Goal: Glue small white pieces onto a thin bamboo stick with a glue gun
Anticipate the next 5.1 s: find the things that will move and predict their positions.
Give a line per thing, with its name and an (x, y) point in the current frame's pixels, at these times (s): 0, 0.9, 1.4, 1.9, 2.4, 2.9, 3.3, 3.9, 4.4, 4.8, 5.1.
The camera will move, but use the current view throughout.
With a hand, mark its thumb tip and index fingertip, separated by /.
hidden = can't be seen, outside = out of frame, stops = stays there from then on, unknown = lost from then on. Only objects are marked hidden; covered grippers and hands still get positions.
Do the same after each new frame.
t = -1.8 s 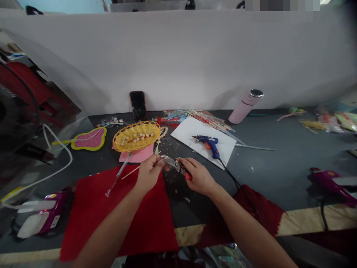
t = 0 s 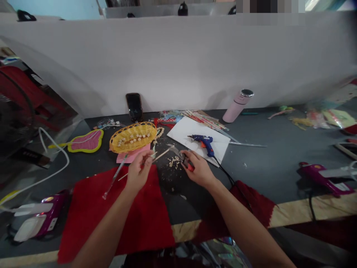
thin bamboo stick: (155, 161) (153, 157) (161, 154) stops
left hand: (149, 158)/(151, 153) (150, 160)/(150, 155) (166, 153)/(167, 153) (165, 153)/(166, 157) (166, 152)/(167, 156) (167, 152)/(166, 157) (169, 153)/(168, 152) (168, 153)/(168, 157) (169, 154)/(166, 158) (169, 155)/(164, 161) (169, 152)/(168, 155)

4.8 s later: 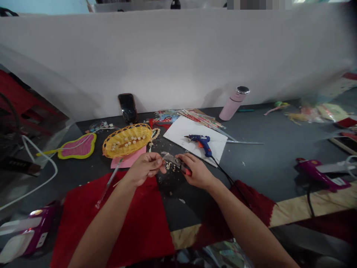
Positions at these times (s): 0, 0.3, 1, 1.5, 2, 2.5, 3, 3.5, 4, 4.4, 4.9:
left hand: (164, 159)/(160, 165) (165, 156)/(164, 158) (164, 158)/(161, 162) (165, 157)/(163, 158) (165, 159)/(162, 160) (165, 160)/(161, 163) (163, 159)/(159, 162) (165, 157)/(164, 160) stops

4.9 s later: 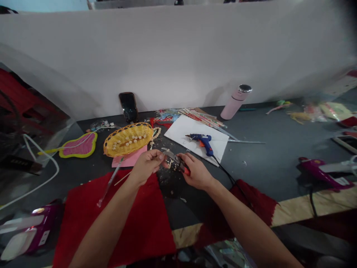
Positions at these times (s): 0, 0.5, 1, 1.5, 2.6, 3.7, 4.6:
red-handled utility knife: (180, 164) (181, 162) (181, 165) (180, 163) (182, 159) (200, 185) hidden
left hand: (165, 155)/(164, 160) (165, 155)/(164, 157) (167, 158)/(162, 163) (165, 154)/(165, 158) (166, 156)/(165, 161) (167, 160)/(168, 161) (169, 161)/(173, 158)
right hand: (185, 171)/(176, 156) (184, 168)/(177, 153) (184, 172)/(176, 156) (184, 169)/(177, 154) (183, 164)/(180, 150) (203, 196)/(198, 179) (180, 161)/(176, 161)

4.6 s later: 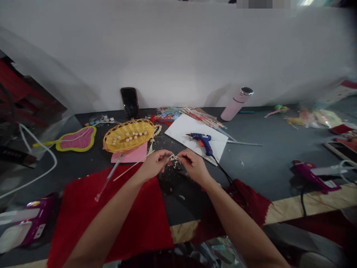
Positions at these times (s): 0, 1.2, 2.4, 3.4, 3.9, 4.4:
thin bamboo stick: (161, 159) (165, 163) stops
left hand: (170, 158)/(173, 156) (177, 162)/(177, 166) (177, 165)/(177, 170) (177, 163)/(179, 166) (176, 163)/(177, 166) (175, 162)/(175, 166)

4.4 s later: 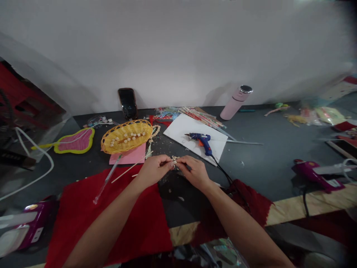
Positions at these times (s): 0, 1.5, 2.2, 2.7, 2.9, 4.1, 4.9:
left hand: (174, 163)/(173, 167) (173, 164)/(173, 168) (168, 159)/(167, 163) (167, 159)/(167, 163) (167, 159)/(168, 163) (177, 164)/(179, 167) (174, 161)/(177, 164)

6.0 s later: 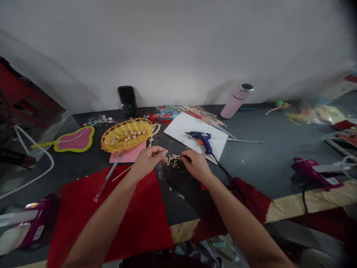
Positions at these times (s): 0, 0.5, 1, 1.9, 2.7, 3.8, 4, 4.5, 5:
thin bamboo stick: (156, 156) (158, 158) (164, 161) (155, 155) (160, 158) (165, 161) stops
left hand: (167, 153)/(168, 153) (169, 156)/(171, 157) (176, 160)/(178, 162) (166, 153)/(167, 155) (172, 157)/(174, 159) (177, 160)/(181, 161) stops

